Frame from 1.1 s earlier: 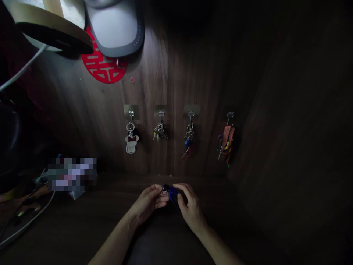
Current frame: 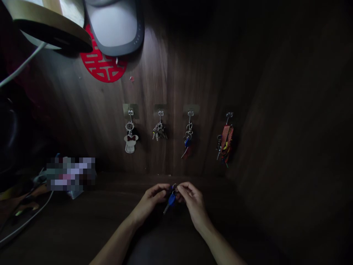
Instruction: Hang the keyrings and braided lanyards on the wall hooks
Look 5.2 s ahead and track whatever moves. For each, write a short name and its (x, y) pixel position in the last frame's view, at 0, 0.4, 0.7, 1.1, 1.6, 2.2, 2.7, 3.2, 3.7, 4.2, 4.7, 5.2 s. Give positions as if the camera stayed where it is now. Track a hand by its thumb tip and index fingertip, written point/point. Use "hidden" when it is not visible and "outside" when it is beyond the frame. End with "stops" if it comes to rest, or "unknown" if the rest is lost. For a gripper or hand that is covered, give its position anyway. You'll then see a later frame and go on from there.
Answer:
keyring with blue key and blue fob: (172, 197) (173, 197) (169, 196) (171, 195) (172, 193) (180, 189) (185, 167) (191, 141) (189, 133) stops
left hand: (167, 192)/(170, 187) (172, 199)/(176, 191) (168, 191)/(170, 195) (165, 187)/(171, 189) (165, 188)/(171, 187) (165, 189)/(169, 187) (166, 190)/(168, 188) (167, 193)/(169, 192) (168, 193)/(169, 192) (168, 194)/(169, 194) (168, 196)/(170, 195) (171, 199)/(170, 204)
right hand: (179, 186)/(177, 189) (180, 185)/(178, 189) (178, 186)/(177, 188) (180, 188)/(180, 183) (179, 188)/(177, 186) (184, 181)/(181, 181) (189, 159)/(186, 159) (195, 129)/(193, 130) (192, 121)/(190, 122) (193, 128)/(192, 126) (191, 161)/(188, 161) (180, 194)/(178, 197)

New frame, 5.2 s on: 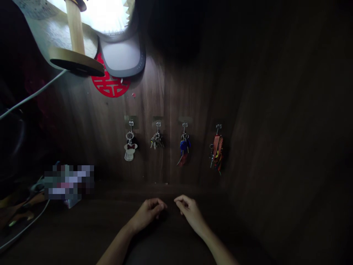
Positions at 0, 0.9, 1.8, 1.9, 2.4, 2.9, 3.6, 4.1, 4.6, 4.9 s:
keyring with white mouse charm and fobs: (130, 149) (130, 149) (130, 149) (130, 149) (130, 149) (133, 140) (126, 145) (117, 166) hidden hidden
left hand: (167, 204)/(167, 210) (107, 199)/(110, 167) (79, 188)/(95, 162) (84, 179)/(98, 159) (130, 145)/(122, 136) (137, 142)/(133, 140) (131, 134)/(133, 138) (126, 156)/(123, 162) (126, 177)/(129, 168) (150, 137)/(148, 134)
right hand: (176, 200)/(174, 203) (198, 190)/(195, 164) (155, 188)/(163, 164) (152, 185)/(159, 163) (134, 152)/(129, 148) (140, 130)/(130, 123) (137, 128)/(129, 124) (140, 130)/(129, 124) (168, 140)/(163, 133) (164, 142)/(160, 135)

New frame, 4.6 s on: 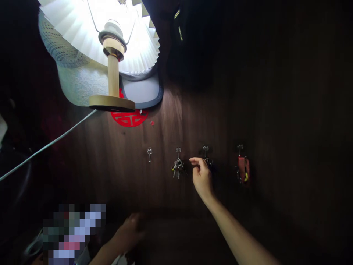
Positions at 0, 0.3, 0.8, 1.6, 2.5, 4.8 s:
bunch of silver keys: (178, 168) (179, 167) (180, 167) (180, 167) (166, 239) hidden
left hand: (149, 222)/(150, 207) (176, 169)/(170, 164) unknown
right hand: (196, 170)/(188, 161) (188, 171)/(182, 163) (194, 166)/(186, 165) (192, 158)/(180, 154) (215, 162)/(201, 152) (261, 170)/(247, 166)

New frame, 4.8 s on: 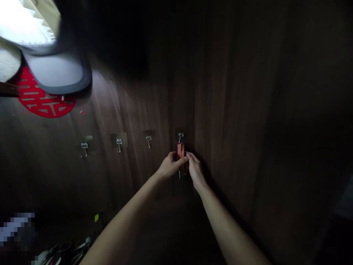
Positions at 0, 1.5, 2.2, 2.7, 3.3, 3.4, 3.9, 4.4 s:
keyring with white mouse charm and fobs: outside outside outside (48, 255) (37, 256) stops
orange strap keyring with braided lanyard: (181, 158) (134, 232) (89, 256) outside outside stops
left hand: (187, 158)/(181, 155) (140, 232)/(140, 209) outside (68, 246)/(79, 225) (37, 242)/(52, 230) (27, 242)/(40, 237) outside (6, 240)/outside
right hand: (189, 154)/(182, 152) (166, 205)/(158, 195) (127, 239)/(125, 241) (136, 229)/(136, 226) (126, 222)/(128, 229) (118, 218)/(119, 232) (120, 210)/(111, 246) (120, 216)/(109, 246)

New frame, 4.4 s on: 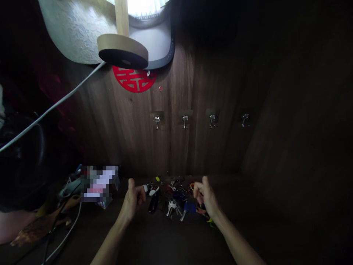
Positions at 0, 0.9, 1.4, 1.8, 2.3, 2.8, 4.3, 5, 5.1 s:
small keyring with yellow tag: (158, 180) hidden hidden hidden (177, 202) (211, 159) (210, 134) stops
left hand: (132, 179)/(144, 201) (159, 181)/(162, 181) (166, 185)/(167, 188) (177, 198)/(177, 200) (173, 196)/(174, 201) (170, 191)/(171, 201) (170, 191)/(172, 200) (165, 191)/(167, 194) (160, 190)/(162, 188)
right hand: (203, 178)/(195, 198) (190, 198)/(180, 197) (188, 196)/(180, 195) (181, 200)/(179, 201) (186, 196)/(183, 199) (218, 153)/(218, 156) (213, 147)/(211, 147) (188, 187)/(183, 185) (186, 193)/(177, 187)

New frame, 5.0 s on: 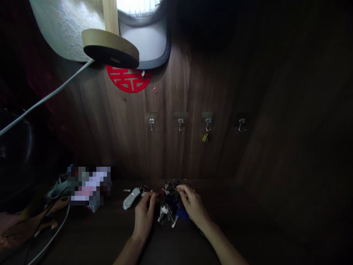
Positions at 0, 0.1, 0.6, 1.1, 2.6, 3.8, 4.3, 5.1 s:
keyring with blue key and blue fob: (181, 213) (181, 214) (181, 218) (196, 217) (205, 217) stops
keyring with white mouse charm and fobs: (135, 197) (135, 197) (138, 198) (140, 200) (129, 201) stops
bunch of silver keys: (165, 213) (165, 213) (165, 213) (165, 213) (163, 208) (165, 207) (168, 206) (167, 209)
orange strap keyring with braided lanyard: (197, 203) (197, 203) (196, 198) (215, 200) (214, 205) stops
left hand: (155, 195)/(158, 198) (151, 194)/(153, 192) (134, 200)/(136, 193) (133, 195)/(138, 189) (159, 197)/(156, 201) (162, 198)/(161, 204) (167, 207)/(169, 201) (165, 203)/(169, 209)
right hand: (181, 192)/(175, 189) (178, 198)/(170, 191) (178, 200)/(174, 202) (193, 189)/(192, 192) (165, 213)/(161, 202) (171, 201)/(168, 198) (173, 198)/(171, 197) (172, 200)/(168, 200)

